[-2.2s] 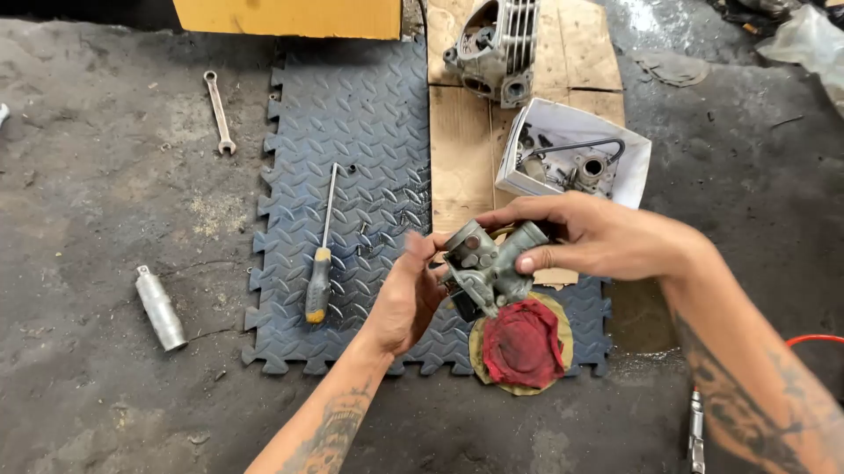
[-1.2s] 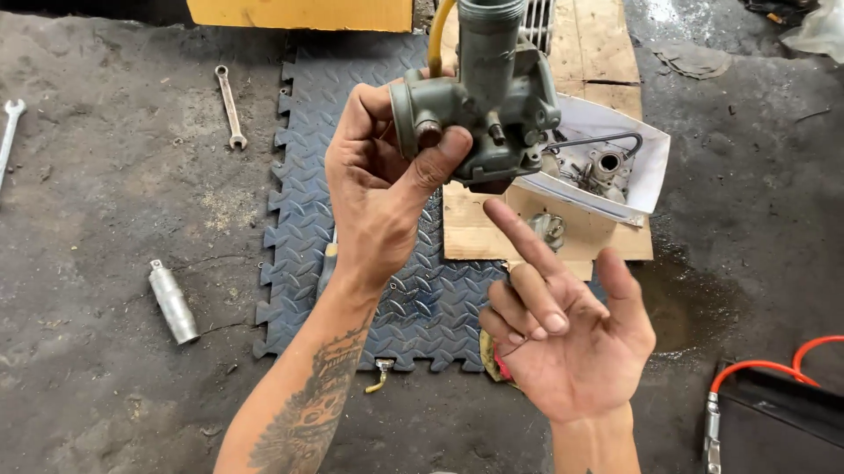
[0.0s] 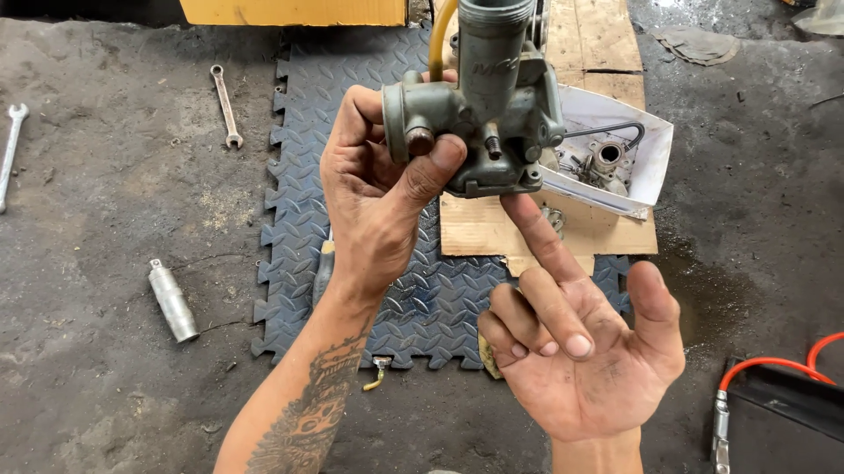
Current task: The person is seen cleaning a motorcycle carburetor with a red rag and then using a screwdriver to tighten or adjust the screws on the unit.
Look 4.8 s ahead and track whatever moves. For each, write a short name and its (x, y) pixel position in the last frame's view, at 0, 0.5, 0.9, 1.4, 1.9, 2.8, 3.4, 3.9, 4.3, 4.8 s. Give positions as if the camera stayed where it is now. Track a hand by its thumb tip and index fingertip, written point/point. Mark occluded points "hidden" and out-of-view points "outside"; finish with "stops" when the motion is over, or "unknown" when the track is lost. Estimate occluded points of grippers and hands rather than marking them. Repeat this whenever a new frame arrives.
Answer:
grey metal carburetor body: (477, 112) (469, 114) (471, 113) (463, 123) (456, 179) (476, 263) (488, 325) (566, 315) (482, 343) (445, 312)
left hand: (455, 147)/(423, 122) (443, 143)/(415, 124) (447, 138)/(419, 120) (436, 142)/(415, 140) (413, 184)/(454, 179) (453, 260)/(481, 272) (466, 323)/(492, 323) (468, 331)/(493, 348) (461, 318)/(491, 321) (421, 294)/(449, 297)
right hand: (641, 263)/(506, 199) (600, 276)/(498, 225) (622, 288)/(535, 265) (607, 299)/(532, 288) (576, 305)/(525, 299) (456, 315)/(502, 241) (467, 356)/(507, 300) (541, 345)/(591, 290) (462, 382)/(495, 310) (544, 244)/(561, 207)

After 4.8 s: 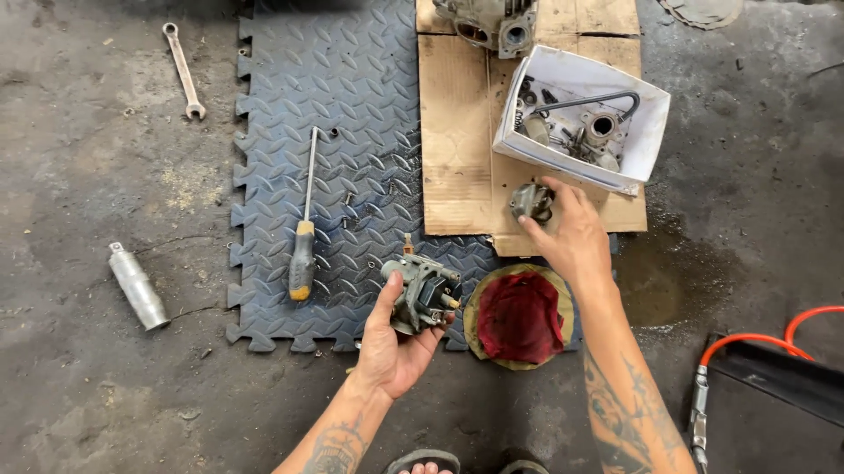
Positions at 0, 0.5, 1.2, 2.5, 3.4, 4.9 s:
grey metal carburetor body: (422, 292) (418, 292) (413, 293) (414, 295) (422, 297) (451, 226)
metal carburetor float bowl: (530, 201) (535, 191) (525, 284) (452, 307) (445, 314) (481, 259)
left hand: (395, 274)/(426, 276) (386, 273)/(427, 272) (380, 273)/(429, 271) (399, 277)/(432, 273) (400, 281)/(443, 283) (482, 255)/(438, 204)
right hand: (525, 219)/(543, 180) (524, 207)/(547, 173) (541, 325)/(544, 223) (460, 336)/(474, 275) (446, 348)/(512, 270) (448, 270)/(486, 222)

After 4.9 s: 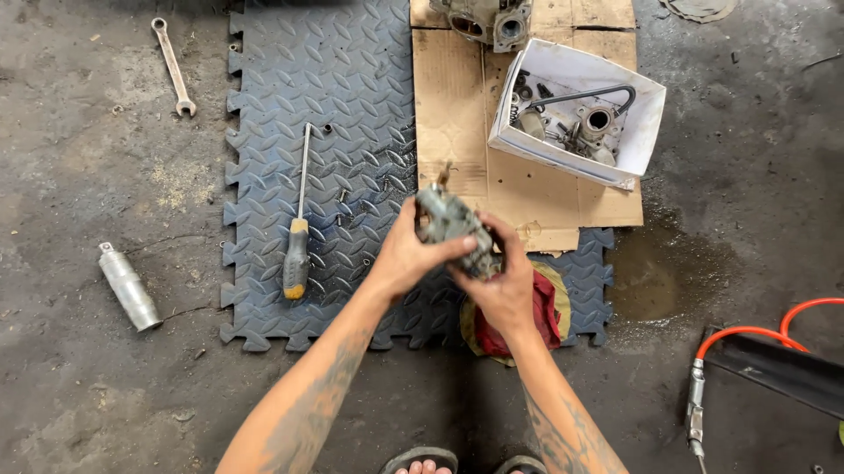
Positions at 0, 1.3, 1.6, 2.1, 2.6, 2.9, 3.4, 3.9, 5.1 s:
grey metal carburetor body: (450, 224) (468, 184) stops
metal carburetor float bowl: (480, 257) (486, 206) stops
red and yellow rag: (530, 308) (530, 308) (530, 308) (494, 318) (500, 340) (507, 341) (444, 328) (439, 330) (454, 279)
small metal screw: (342, 195) (342, 195) (342, 195) (356, 204) (370, 213) (406, 272) hidden hidden (462, 280)
left hand: (481, 253)/(436, 202) (497, 201)/(439, 152) (431, 215)/(405, 192) (338, 190)/(334, 194) (373, 215)/(372, 216) (399, 267)/(405, 260) (452, 297)/(452, 288) (428, 300)/(420, 293) (452, 280)/(442, 263)
right hand: (447, 268)/(484, 220) (468, 237)/(516, 196) (492, 288)/(514, 252) (514, 304)/(532, 273) (533, 304)/(540, 310) (553, 304)/(552, 309) (469, 298)/(457, 279) (471, 311)/(467, 317) (466, 282)/(473, 270)

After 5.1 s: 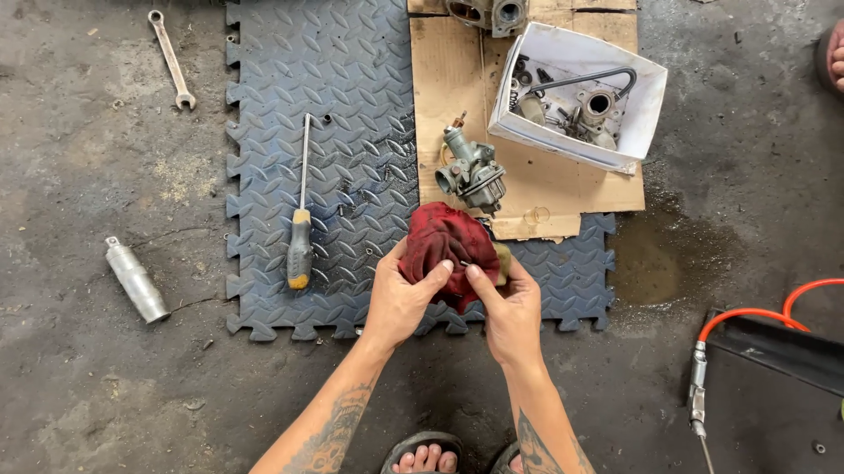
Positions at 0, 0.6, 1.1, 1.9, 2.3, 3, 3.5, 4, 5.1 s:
red and yellow rag: (451, 253) (461, 238) (467, 228) (476, 257) (400, 244) (445, 288) (473, 288) (481, 288) (467, 266)
small metal screw: (463, 263) hidden hidden hidden hidden (508, 211) stops
left hand: (453, 265)/(443, 248) (473, 251)/(458, 273) (469, 249)/(464, 261) (483, 280)/(467, 277) (397, 249)/(394, 248) (444, 276)/(438, 269) (384, 187)/(379, 179) (390, 170)/(384, 169) (461, 292)/(462, 289)
right hand: (467, 266)/(474, 254) (481, 257)/(489, 252) (478, 254)/(476, 247) (483, 280)/(482, 277) (510, 235)/(518, 245) (471, 295)/(480, 256) (489, 294)/(490, 288) (495, 297)/(494, 280) (471, 290)/(466, 291)

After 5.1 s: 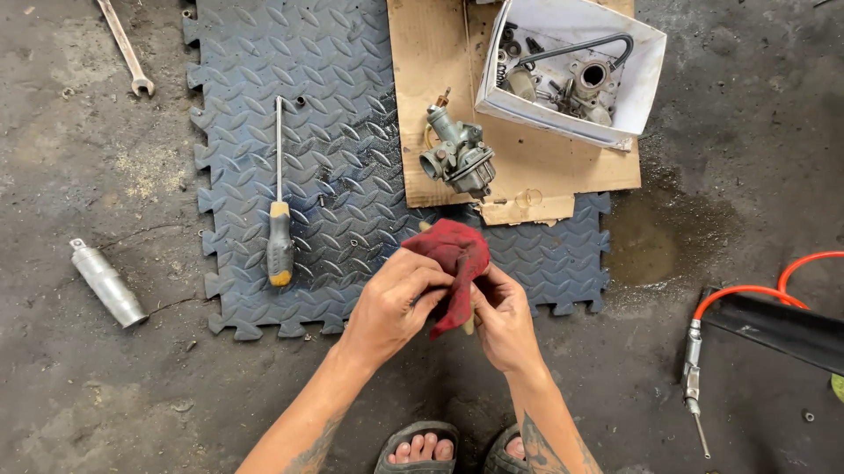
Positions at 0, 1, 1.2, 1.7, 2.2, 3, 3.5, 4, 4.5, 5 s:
red and yellow rag: (454, 267) (468, 296) (462, 293) (459, 293) (447, 283) (500, 215) (525, 165) (563, 180) (566, 142) (569, 86)
left hand: (452, 284)/(453, 282) (382, 234)/(429, 242) (444, 271)/(437, 276) (459, 288)/(456, 281) (408, 293)/(436, 279) (521, 205)/(490, 193) (542, 152)/(496, 143) (572, 169)/(528, 177) (602, 119)/(556, 124) (628, 42)/(562, 48)
right hand: (463, 282)/(458, 282) (471, 281)/(468, 300) (463, 284)/(466, 295) (472, 276)/(475, 279) (452, 272)/(459, 268) (517, 178)/(508, 165) (561, 124)/(540, 94) (612, 160)/(587, 115) (599, 117)/(599, 61) (618, 112)/(652, 80)

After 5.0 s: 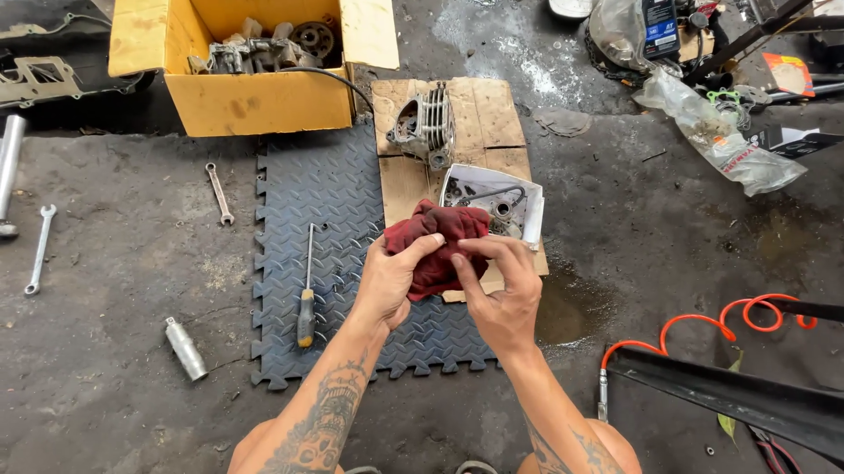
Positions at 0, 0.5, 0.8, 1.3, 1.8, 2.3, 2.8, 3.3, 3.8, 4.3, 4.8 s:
red and yellow rag: (438, 246) (432, 248) (430, 240) (430, 240) (436, 237) (436, 239) (430, 245) (435, 241) (436, 246) (423, 238) (448, 237)
small metal screw: hidden (447, 240) (445, 236) (451, 238) (457, 240) (456, 235) (450, 234) (456, 238) (460, 239) (467, 227) hidden
left hand: (451, 235)/(437, 232) (453, 230)/(442, 234) (449, 233)/(438, 229) (456, 231)/(446, 224) (453, 239)/(440, 239) (454, 227)/(453, 239) (418, 210)/(436, 220) (456, 247)/(444, 239) (458, 249)/(452, 255) (396, 200)/(424, 204) (452, 246)/(447, 233)
right hand: (454, 255)/(462, 246) (448, 245)/(452, 241) (445, 242)/(450, 237) (442, 248)/(454, 236) (452, 244)/(462, 238) (458, 239)/(461, 232) (449, 241)/(453, 232) (454, 246)/(460, 234) (458, 245)/(465, 233) (473, 234)/(471, 227) (455, 243)/(466, 230)

